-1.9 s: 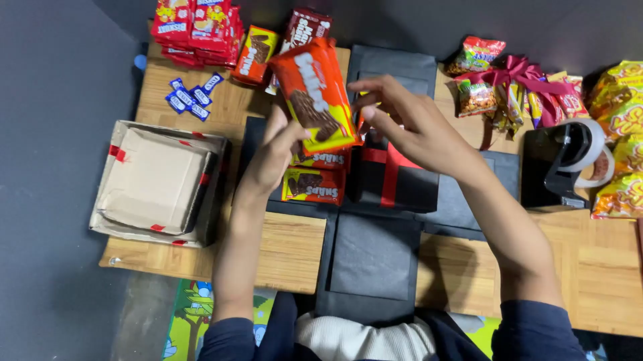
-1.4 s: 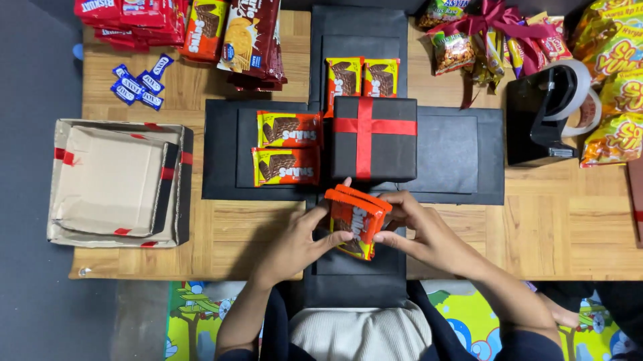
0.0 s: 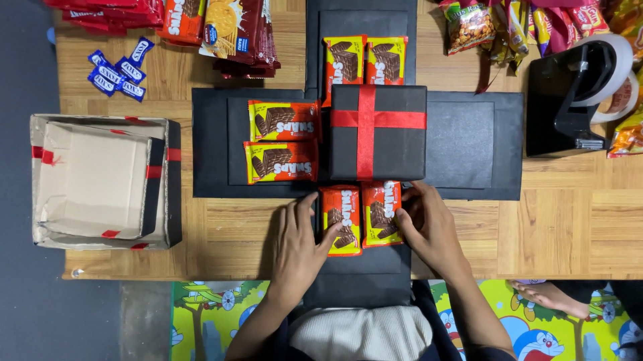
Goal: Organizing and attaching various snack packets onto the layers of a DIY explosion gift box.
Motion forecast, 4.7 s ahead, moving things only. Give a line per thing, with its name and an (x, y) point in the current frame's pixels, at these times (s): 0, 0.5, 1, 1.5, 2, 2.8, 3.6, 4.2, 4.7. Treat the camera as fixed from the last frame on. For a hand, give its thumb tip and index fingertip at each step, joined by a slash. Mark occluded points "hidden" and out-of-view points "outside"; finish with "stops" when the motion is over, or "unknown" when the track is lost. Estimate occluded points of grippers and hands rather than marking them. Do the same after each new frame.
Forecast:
left hand: (340, 227)/(312, 194) (339, 242)/(330, 200) (339, 234)/(333, 194) (335, 227)/(329, 195) (337, 227)/(330, 195) (328, 217)/(319, 208) (335, 222)/(338, 198) stops
right hand: (400, 212)/(410, 182) (391, 223)/(391, 193) (390, 220)/(406, 183) (392, 221)/(388, 197) (393, 221)/(390, 197) (399, 216)/(398, 197) (391, 221)/(388, 199) (386, 228)/(387, 198) (385, 228)/(388, 197)

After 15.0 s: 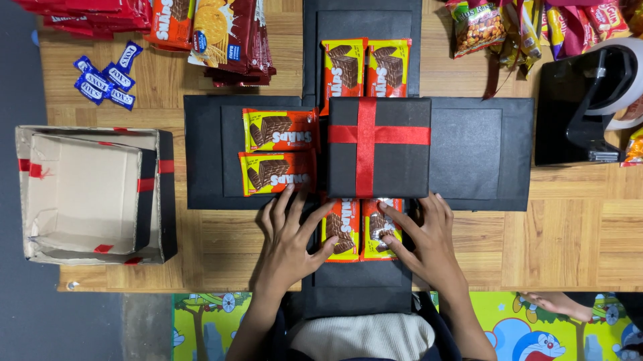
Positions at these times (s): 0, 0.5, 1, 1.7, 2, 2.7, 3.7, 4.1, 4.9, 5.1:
left hand: (336, 236)/(334, 203) (337, 237)/(333, 203) (337, 238)/(333, 203) (316, 223)/(327, 202) (328, 227)/(330, 203) (332, 230)/(330, 203) (333, 232)/(330, 201) (333, 233)/(334, 203) (326, 243)/(335, 230) (325, 239)/(339, 228)
right hand: (383, 236)/(382, 207) (383, 238)/(382, 207) (382, 237)/(381, 207) (411, 224)/(395, 200) (396, 228)/(389, 204) (395, 227)/(387, 204) (391, 233)/(387, 204) (390, 231)/(386, 205) (403, 239)/(397, 210) (439, 242)/(434, 211)

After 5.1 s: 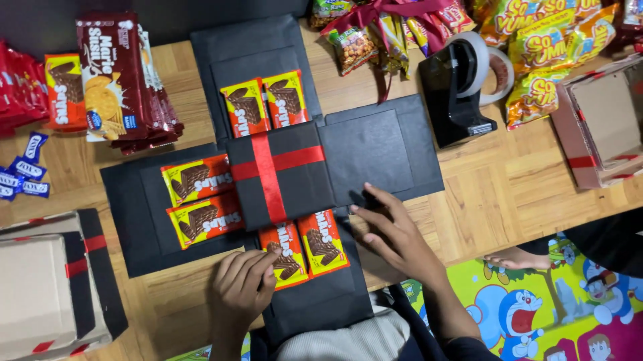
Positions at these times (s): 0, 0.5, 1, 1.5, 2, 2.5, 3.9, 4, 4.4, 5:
strip of clear tape: hidden hidden hidden (488, 100) (492, 108) (497, 143) (489, 169) (494, 172) (478, 197) (314, 238)
left hand: (266, 265)/(274, 251) (339, 269)/(356, 248) (435, 249)/(448, 231) (488, 193)/(498, 188) (489, 165)/(498, 167) (485, 150)/(483, 158) (476, 152)/(489, 153) (481, 152)/(493, 153) (479, 183)/(501, 172) (287, 246)/(290, 235)
right hand: (366, 237)/(354, 211) (502, 144)/(501, 122) (498, 106)/(491, 115) (496, 104)/(494, 118) (500, 103)/(498, 119) (520, 135)/(515, 152) (502, 176)/(502, 189) (510, 177)/(504, 187) (478, 207)/(479, 201) (345, 237)/(338, 237)

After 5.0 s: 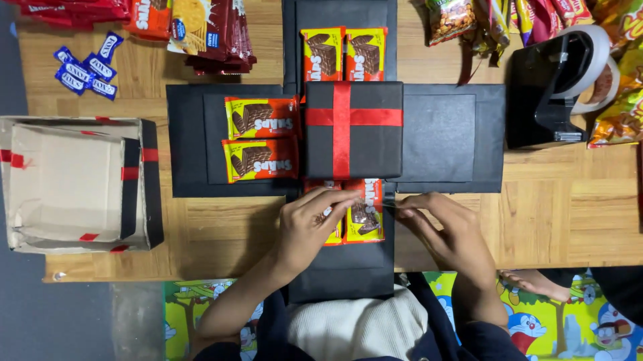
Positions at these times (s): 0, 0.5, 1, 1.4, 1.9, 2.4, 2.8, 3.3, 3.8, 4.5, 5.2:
strip of clear tape: (379, 204) (345, 197) (350, 208) (351, 208) (344, 210) stops
left hand: (351, 203)/(359, 193) (317, 199)/(319, 194) (323, 212)/(323, 209) (325, 211)/(322, 210) (318, 210)/(311, 187) (318, 210)/(314, 192) (318, 213)/(313, 191) (320, 213)/(309, 184) (316, 210)/(314, 198) (336, 205)/(310, 196) (328, 211)/(310, 207)
right hand: (408, 212)/(401, 210) (376, 204)/(376, 197) (381, 207)/(381, 206) (381, 209)/(381, 198) (373, 209)/(375, 198) (367, 210)/(370, 197) (366, 210)/(365, 198) (365, 206)/(366, 196) (369, 208)/(366, 198) (348, 211)/(368, 199) (356, 206)/(365, 199)

